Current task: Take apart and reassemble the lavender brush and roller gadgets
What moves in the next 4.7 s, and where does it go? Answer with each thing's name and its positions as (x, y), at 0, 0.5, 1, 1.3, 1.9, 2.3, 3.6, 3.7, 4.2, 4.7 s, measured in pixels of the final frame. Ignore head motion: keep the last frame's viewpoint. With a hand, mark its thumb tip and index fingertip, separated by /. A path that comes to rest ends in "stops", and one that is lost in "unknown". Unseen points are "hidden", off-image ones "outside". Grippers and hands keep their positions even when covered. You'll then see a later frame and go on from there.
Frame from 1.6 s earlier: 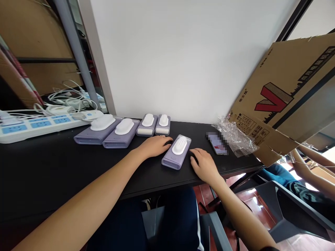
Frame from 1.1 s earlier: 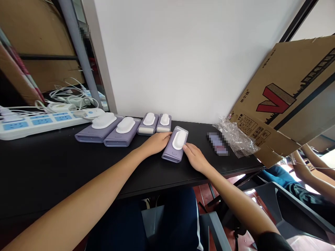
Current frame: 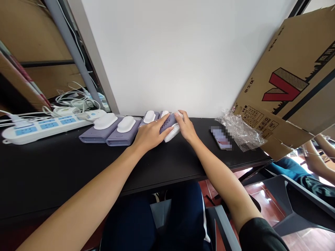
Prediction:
clear plastic roller cap: (178, 115) (177, 116) (177, 117) (177, 117) (177, 117) (178, 116) (187, 112) (192, 111) (194, 124) (197, 125)
left hand: (172, 128)/(168, 114) (176, 130)/(173, 120) (176, 130)/(172, 121) (176, 130)/(173, 120) (176, 130)/(172, 120) (176, 130)/(173, 119) (176, 133)/(172, 120) stops
right hand: (175, 114)/(176, 112) (170, 119)/(172, 110) (168, 120)/(172, 109) (168, 120)/(172, 110) (168, 120)/(171, 110) (170, 119)/(170, 113) (192, 105)/(183, 106) (192, 105)/(191, 105) (188, 125)/(192, 119) (185, 112)/(175, 114)

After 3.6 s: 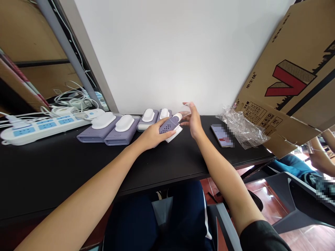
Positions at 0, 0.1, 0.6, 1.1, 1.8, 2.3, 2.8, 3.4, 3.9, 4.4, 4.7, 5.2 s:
clear plastic roller cap: (185, 109) (191, 108) (194, 121) (196, 123) (196, 123) (196, 123) (196, 123) (197, 122) (198, 122) (187, 114) (184, 122) (194, 122)
small white roller in lavender holder: (178, 117) (180, 118) (179, 119) (178, 118) (175, 116) (181, 113) (192, 110) (188, 124) (185, 123) (185, 123) (184, 123) (194, 122)
right hand: (190, 102)/(182, 104) (192, 102)/(190, 102) (188, 123)/(192, 116) (184, 109)/(174, 112) (177, 113)/(172, 113) (186, 108)/(177, 115) (189, 109)/(191, 108) (185, 122)/(186, 120) (195, 125)/(197, 119) (184, 117)/(186, 110) (183, 126)/(182, 120) (194, 126)/(192, 121)

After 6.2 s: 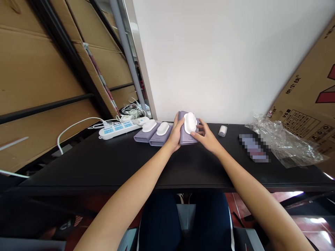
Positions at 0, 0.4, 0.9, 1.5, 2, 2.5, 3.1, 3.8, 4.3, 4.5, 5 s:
lavender gadget body with white brush: (188, 128) (183, 126) (185, 127) (187, 125) (183, 126) (171, 123) (163, 120) (174, 125) (170, 123) (171, 123) (185, 128)
lavender end cap: (188, 142) (188, 140) (189, 139) (191, 136) (189, 136) (185, 139) (192, 138) (189, 141) (196, 143) stops
left hand: (184, 117)/(183, 111) (173, 114)/(171, 116) (168, 114)/(171, 118) (163, 112)/(169, 115) (163, 111)/(170, 117) unknown
right hand: (191, 133)/(196, 119) (189, 133)/(187, 138) (186, 138)/(187, 139) (186, 135)/(187, 133) (185, 135)/(185, 134) (184, 138)/(185, 137) (193, 144)/(194, 136) (182, 141)/(183, 142) (187, 136)/(190, 140) (188, 135)/(191, 139) (200, 124)/(200, 129)

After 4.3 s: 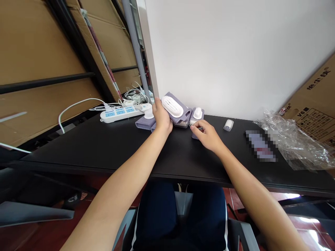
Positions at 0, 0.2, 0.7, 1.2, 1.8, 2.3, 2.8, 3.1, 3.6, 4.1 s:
lavender gadget body with white brush: (175, 109) (176, 110) (194, 114) (187, 109) (197, 114) (216, 111) (188, 130) stops
metal coil spring: hidden hidden hidden hidden hidden (170, 92) (182, 99) (191, 107) (194, 120) (199, 121)
left hand: (155, 96)/(163, 99) (157, 94)/(164, 99) (183, 100)/(181, 106) (174, 96)/(173, 102) (183, 101)/(185, 105) (154, 93)/(159, 99) (165, 94)/(170, 99) (172, 95)/(178, 98) (182, 103)/(187, 108) (182, 100)/(187, 111)
right hand: (191, 126)/(194, 132) (193, 125)/(195, 131) (206, 115)/(206, 120) (203, 117)/(204, 122) (204, 125)/(201, 118) (219, 120)/(219, 112) (203, 125)/(201, 123) (211, 114)/(207, 118) (199, 121)/(198, 126) (200, 124)/(200, 122)

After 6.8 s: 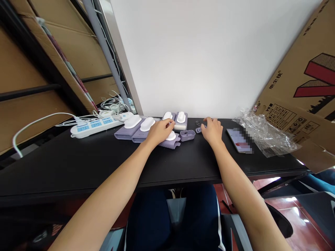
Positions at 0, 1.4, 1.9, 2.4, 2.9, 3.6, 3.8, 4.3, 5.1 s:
lavender gadget body with white brush: (167, 139) (176, 133) (179, 119) (183, 125) (184, 124) (184, 124) (184, 124) (180, 121) (175, 124)
left hand: (174, 123)/(175, 127) (163, 110)/(166, 112) (185, 129)/(177, 109) (186, 132)/(182, 112) (191, 135)/(181, 112) (192, 136)/(181, 113) (192, 136)/(181, 113) (190, 134)/(176, 110) (175, 115)/(177, 116)
right hand: (203, 125)/(203, 122) (175, 141)/(176, 124) (182, 131)/(184, 112) (190, 118)/(184, 115) (190, 119)/(183, 114) (190, 120)/(186, 119) (191, 119)/(186, 119) (188, 117)/(182, 120) (183, 127)/(187, 132)

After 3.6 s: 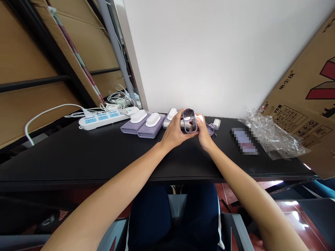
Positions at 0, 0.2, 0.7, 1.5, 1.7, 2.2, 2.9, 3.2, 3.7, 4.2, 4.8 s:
lavender gadget body with white brush: (189, 121) (189, 121) (186, 118) (180, 121) (181, 120) (181, 120) (182, 121) (180, 120) (182, 121) stops
left hand: (198, 134)/(187, 109) (198, 134)/(188, 110) (196, 131)/(182, 106) (182, 111)/(183, 113) (182, 111)/(184, 114) (182, 110)/(185, 114) (183, 110)/(187, 115) (181, 109)/(184, 115) (183, 111)/(184, 115) (187, 116)/(185, 113) (185, 112)/(187, 116)
right hand: (197, 117)/(192, 116) (197, 116)/(192, 117) (195, 115)/(188, 117) (189, 124)/(193, 130) (189, 123)/(194, 129) (189, 122)/(194, 129) (190, 122)/(194, 129) (189, 122)/(191, 126) (185, 127)/(188, 126) (186, 130)/(189, 128) (190, 124)/(193, 129)

